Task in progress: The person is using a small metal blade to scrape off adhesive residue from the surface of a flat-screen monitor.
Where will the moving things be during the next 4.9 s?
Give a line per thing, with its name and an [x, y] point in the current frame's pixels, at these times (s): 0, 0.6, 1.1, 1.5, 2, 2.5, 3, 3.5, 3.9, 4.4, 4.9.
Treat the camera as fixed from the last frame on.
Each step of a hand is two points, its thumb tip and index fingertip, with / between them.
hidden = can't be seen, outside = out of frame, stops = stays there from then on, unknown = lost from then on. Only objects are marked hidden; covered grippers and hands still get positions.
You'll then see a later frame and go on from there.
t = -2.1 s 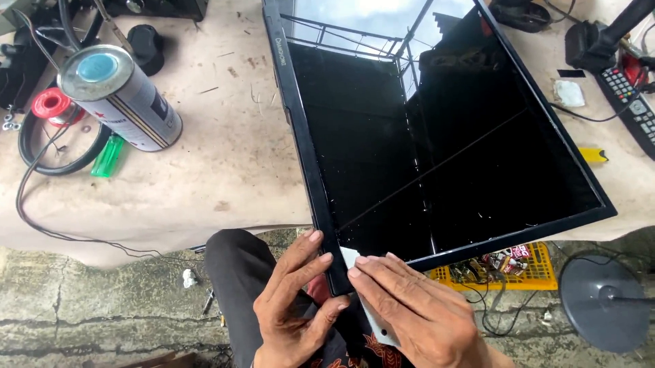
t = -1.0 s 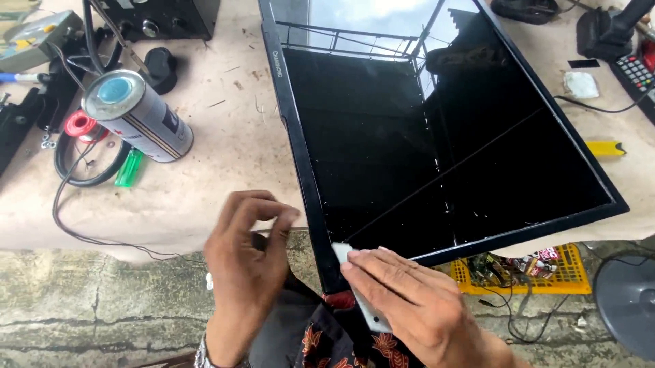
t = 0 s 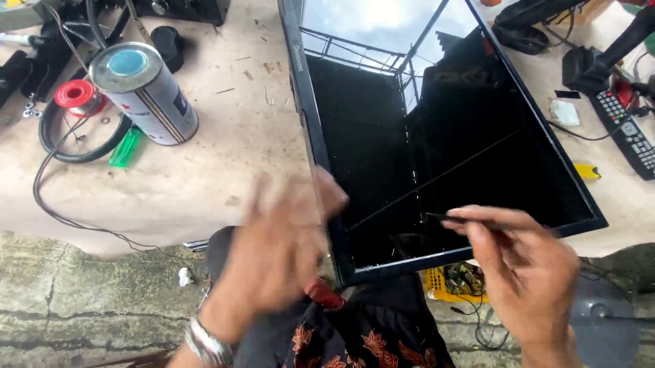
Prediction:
small metal cutter blade: [466, 220] [379, 223] [380, 219] [376, 195] [376, 204] [376, 213] [376, 209] [460, 175] [524, 188] [513, 199] [374, 166]
left hand: [320, 235]/[326, 192] [365, 300]/[331, 215] [364, 288]/[334, 216] [365, 291]/[332, 215] [366, 292]/[332, 215] [365, 291]/[331, 215] [366, 289]/[331, 213] [368, 237]/[338, 162] [355, 326]/[365, 285] [338, 175]/[338, 161] [322, 319]/[336, 337]
right hand: [466, 230]/[460, 213] [374, 238]/[369, 227] [372, 240]/[366, 231] [371, 215]/[367, 206] [372, 221]/[367, 211] [371, 230]/[365, 225] [370, 226]/[366, 223] [447, 197]/[438, 194] [508, 203]/[500, 187] [494, 215]/[484, 200] [387, 185]/[374, 141]

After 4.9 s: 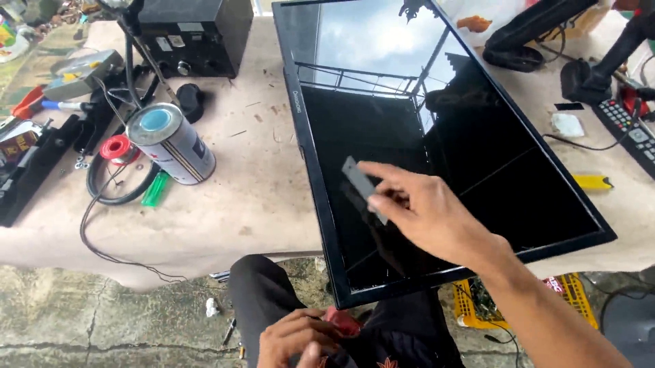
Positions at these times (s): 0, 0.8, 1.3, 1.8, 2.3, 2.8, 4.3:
small metal cutter blade: [365, 189] [408, 204] [550, 234] outside outside outside hidden
left hand: [321, 335]/[338, 355] [298, 309]/[317, 279] [373, 275]/[360, 207] [414, 311]/[426, 262] [512, 280]/[550, 235] [552, 210]/[592, 196] [400, 56]/[389, 31]
right hand: [378, 205]/[365, 166] [427, 226]/[399, 192] [487, 192]/[479, 177] outside outside [642, 249]/[633, 247] [601, 194]/[586, 185]

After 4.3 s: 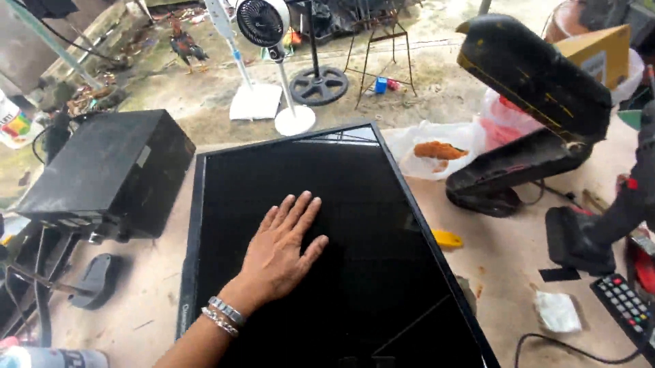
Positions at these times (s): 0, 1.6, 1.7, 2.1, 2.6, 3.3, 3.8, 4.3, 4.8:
small metal cutter blade: hidden hidden hidden [230, 210] [228, 163] [223, 186] [228, 180] [225, 176] [224, 176]
left hand: [326, 239]/[317, 199] [206, 261]/[204, 225] [196, 253]/[194, 215] [172, 253]/[184, 210] [174, 251]/[192, 214] [177, 250]/[195, 215] [171, 251]/[180, 209] [173, 249]/[184, 210] [174, 249]/[185, 211]

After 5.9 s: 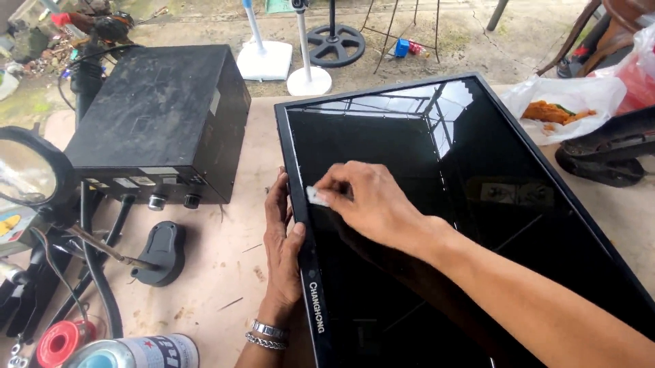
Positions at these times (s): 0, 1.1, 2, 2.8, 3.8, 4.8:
small metal cutter blade: [319, 196] [300, 127] [318, 141] [327, 127] [315, 138] [333, 211]
right hand: [318, 191]/[317, 191] [300, 127]/[299, 127] [319, 135]/[316, 127] [334, 120]/[317, 102] [319, 140]/[308, 131] [343, 203]/[330, 196]

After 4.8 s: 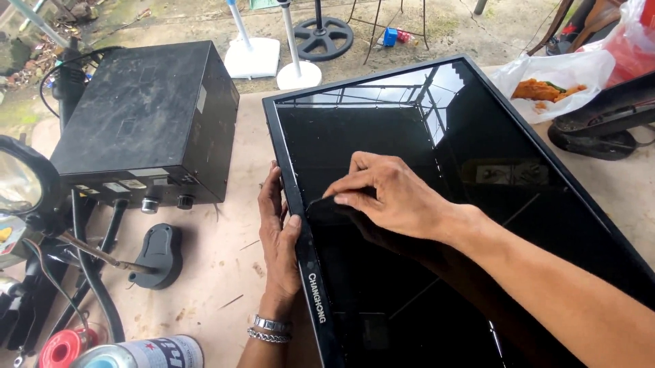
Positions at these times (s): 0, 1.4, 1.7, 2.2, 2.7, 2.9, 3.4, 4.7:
small metal cutter blade: [327, 200] [321, 163] [321, 171] [315, 158] [323, 178] [321, 157] [324, 157] [327, 195]
right hand: [337, 191]/[323, 185] [322, 160]/[310, 154] [326, 167]/[315, 162] [319, 155]/[310, 149] [329, 170]/[320, 170] [324, 152]/[314, 149] [327, 156]/[318, 153] [334, 195]/[323, 192]

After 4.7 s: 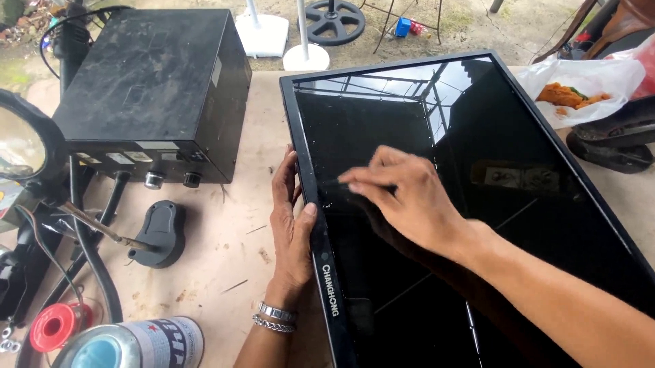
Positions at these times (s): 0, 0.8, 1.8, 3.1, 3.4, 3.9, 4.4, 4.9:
small metal cutter blade: [346, 184] [332, 131] [421, 118] [362, 239] [390, 311] [441, 358] outside outside
left hand: [318, 208]/[293, 150] [316, 209]/[293, 150] [341, 247]/[318, 189] [313, 329]/[305, 280] [316, 331]/[310, 278] outside/[322, 299] outside/[317, 299] outside/[319, 304]
right hand: [352, 185]/[341, 180] [337, 128]/[329, 126] [440, 129]/[425, 116] [370, 239]/[360, 236] [396, 309]/[385, 306] [450, 364]/[439, 352] outside outside

